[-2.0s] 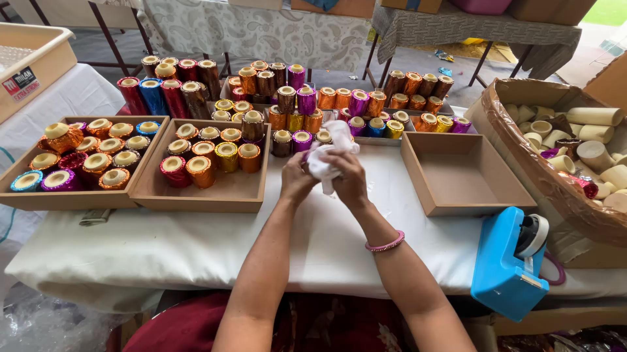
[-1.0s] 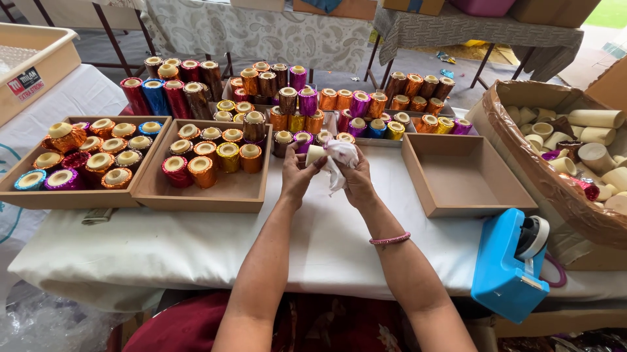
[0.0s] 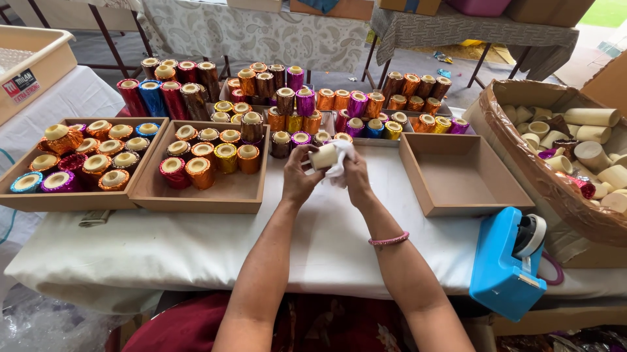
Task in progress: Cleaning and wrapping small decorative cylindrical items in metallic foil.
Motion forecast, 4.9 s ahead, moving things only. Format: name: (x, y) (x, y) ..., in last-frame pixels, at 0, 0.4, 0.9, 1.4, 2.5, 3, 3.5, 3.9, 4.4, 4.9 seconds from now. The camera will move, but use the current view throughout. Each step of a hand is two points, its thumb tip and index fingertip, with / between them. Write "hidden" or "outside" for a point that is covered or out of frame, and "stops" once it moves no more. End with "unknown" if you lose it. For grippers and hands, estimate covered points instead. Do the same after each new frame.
small cream cylindrical cup: (324, 156) (312, 161) (326, 161) hidden hidden (318, 162) (311, 159) (323, 162) (324, 170) (326, 162)
white wiping cloth: (341, 158) (344, 147) (339, 156) (328, 152) (326, 153) (341, 164) (336, 147) (342, 149) (342, 151) (343, 168)
left hand: (327, 168)/(317, 149) (299, 145)/(311, 159) (323, 159)/(321, 148) (325, 168)/(310, 147) (318, 168)/(309, 153) (331, 172)/(312, 152) (299, 146)/(305, 153) (332, 168)/(320, 154) (337, 180)/(325, 160) (334, 173)/(325, 148)
right hand: (341, 155)/(333, 151) (332, 170)/(331, 157) (337, 159)/(331, 148) (320, 170)/(317, 159) (318, 176)/(312, 160) (344, 152)/(340, 145) (333, 169)/(326, 153) (332, 159)/(335, 145) (331, 160)/(340, 151) (348, 148)/(335, 156)

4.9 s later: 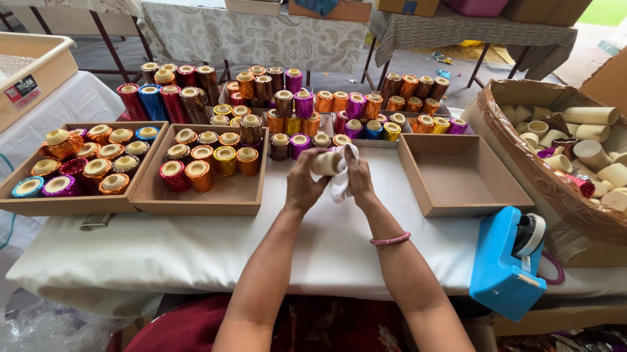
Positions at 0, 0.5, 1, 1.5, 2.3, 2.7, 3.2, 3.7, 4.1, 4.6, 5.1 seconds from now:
small cream cylindrical cup: (326, 163) (319, 162) (316, 165) (316, 173) (307, 168) (307, 164) (321, 170) (319, 170) (318, 170) (317, 168) (310, 166)
white wiping cloth: (343, 169) (335, 163) (334, 169) (336, 163) (322, 166) (326, 163) (365, 160) (323, 174) (332, 165) (327, 167) (332, 163)
left hand: (334, 174)/(325, 149) (329, 172)/(318, 151) (325, 174)/(314, 151) (327, 181)/(320, 157) (297, 150)/(301, 165) (312, 157)/(311, 157) (330, 181)/(318, 157) (323, 192)/(318, 176) (312, 157)/(313, 161) (307, 154)/(311, 165) (298, 152)/(301, 166)
right hand: (348, 149)/(335, 158) (331, 159)/(334, 148) (328, 164)/(324, 155) (332, 164)/(329, 148) (316, 187)/(316, 178) (319, 172)/(319, 149) (345, 178)/(355, 157) (327, 178)/(325, 161) (328, 176)/(324, 165) (327, 171)/(323, 157) (330, 164)/(333, 153)

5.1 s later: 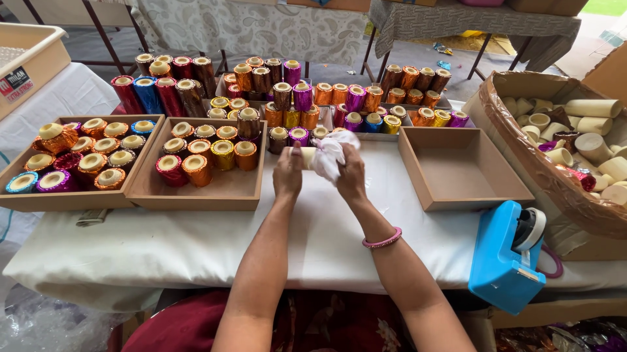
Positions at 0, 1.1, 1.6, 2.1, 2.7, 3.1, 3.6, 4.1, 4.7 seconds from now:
white wiping cloth: (331, 154) (318, 152) (321, 151) (321, 154) (322, 153) (324, 162) (316, 158) (320, 152) (314, 153)
left hand: (297, 144)/(300, 158) (303, 159)/(307, 176) (297, 144)/(308, 154) (299, 147)/(307, 152) (296, 145)/(308, 153) (295, 146)/(305, 144) (298, 146)/(305, 149) (301, 150)/(306, 157) (299, 154)/(307, 153)
right hand: (330, 155)/(333, 145) (318, 172)/(313, 157) (321, 166)/(315, 151) (323, 165)/(323, 150) (322, 168)/(324, 151) (323, 157)/(317, 155) (318, 165)/(319, 156) (316, 168)/(315, 147) (315, 173)/(307, 159)

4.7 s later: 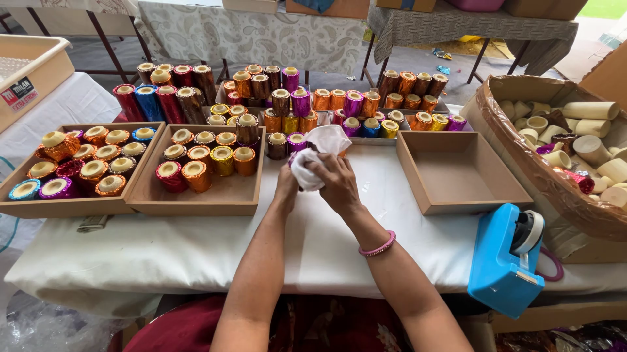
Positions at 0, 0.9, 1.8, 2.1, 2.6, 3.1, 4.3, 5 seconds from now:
small cream cylindrical cup: hidden (311, 165) (305, 166) (294, 170) (308, 177) (308, 174) hidden (312, 174)
white wiping cloth: (316, 157) (327, 165) (324, 162) (316, 163) (319, 162) (321, 172) (323, 158) (328, 162)
left hand: (301, 159)/(309, 158) (300, 154)/(304, 149) (306, 154)/(300, 157) (281, 150)/(295, 159) (299, 156)/(303, 156) (294, 153)/(297, 163) (302, 159)/(313, 171) (303, 152)/(308, 166)
right hand: (317, 177)/(309, 164) (324, 163)/(320, 158) (319, 164)/(318, 157) (317, 182)/(310, 165) (319, 179)/(312, 158) (317, 178)/(314, 165) (315, 178)/(309, 166) (325, 176)/(321, 159)

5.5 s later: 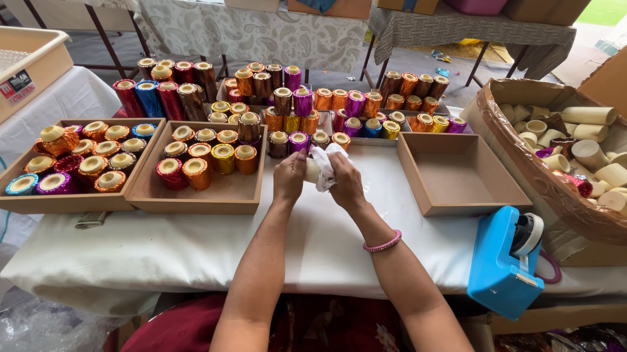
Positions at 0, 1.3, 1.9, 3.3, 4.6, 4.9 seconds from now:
white wiping cloth: (326, 164) (321, 163) (327, 169) (319, 158) (351, 149) (325, 150)
left hand: (303, 149)/(306, 165) (290, 148)/(305, 159) (303, 149)/(306, 158) (297, 151)/(305, 161) (295, 149)/(299, 154) (309, 163)/(306, 159)
right hand: (324, 172)/(323, 157) (321, 178)/(321, 159) (321, 169)/(317, 166) (313, 182)/(317, 160) (346, 157)/(346, 149) (321, 173)/(314, 155)

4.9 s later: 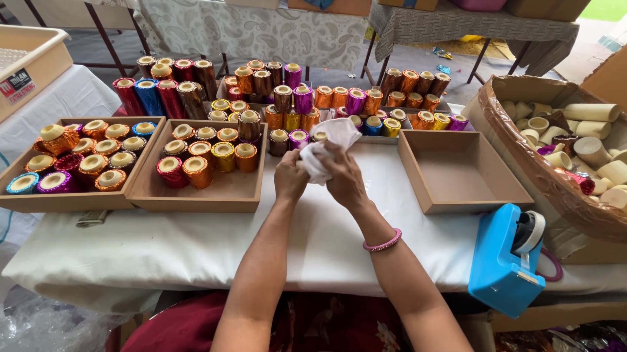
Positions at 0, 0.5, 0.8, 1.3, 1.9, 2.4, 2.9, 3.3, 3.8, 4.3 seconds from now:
small cream cylindrical cup: (302, 164) (302, 163) (302, 162) (302, 160) (313, 157) (331, 171) (335, 176) stops
white wiping cloth: (325, 149) (335, 147) (316, 157) (325, 162) (388, 144) (393, 152) stops
left hand: (310, 161)/(306, 158) (311, 151)/(310, 156) (298, 153)/(303, 155) (314, 151)/(304, 149) (324, 165)/(308, 144) (338, 184)/(332, 148) (343, 190)/(333, 173) (349, 197)/(339, 163) (344, 193)/(337, 166) (343, 191)/(336, 164)
right hand: (321, 171)/(315, 153) (331, 166)/(331, 144) (314, 179)/(313, 153) (324, 167)/(318, 154) (372, 157)/(374, 131) (356, 150)/(354, 151) (366, 149)/(376, 131) (477, 197)/(499, 177) outside outside/(522, 351)

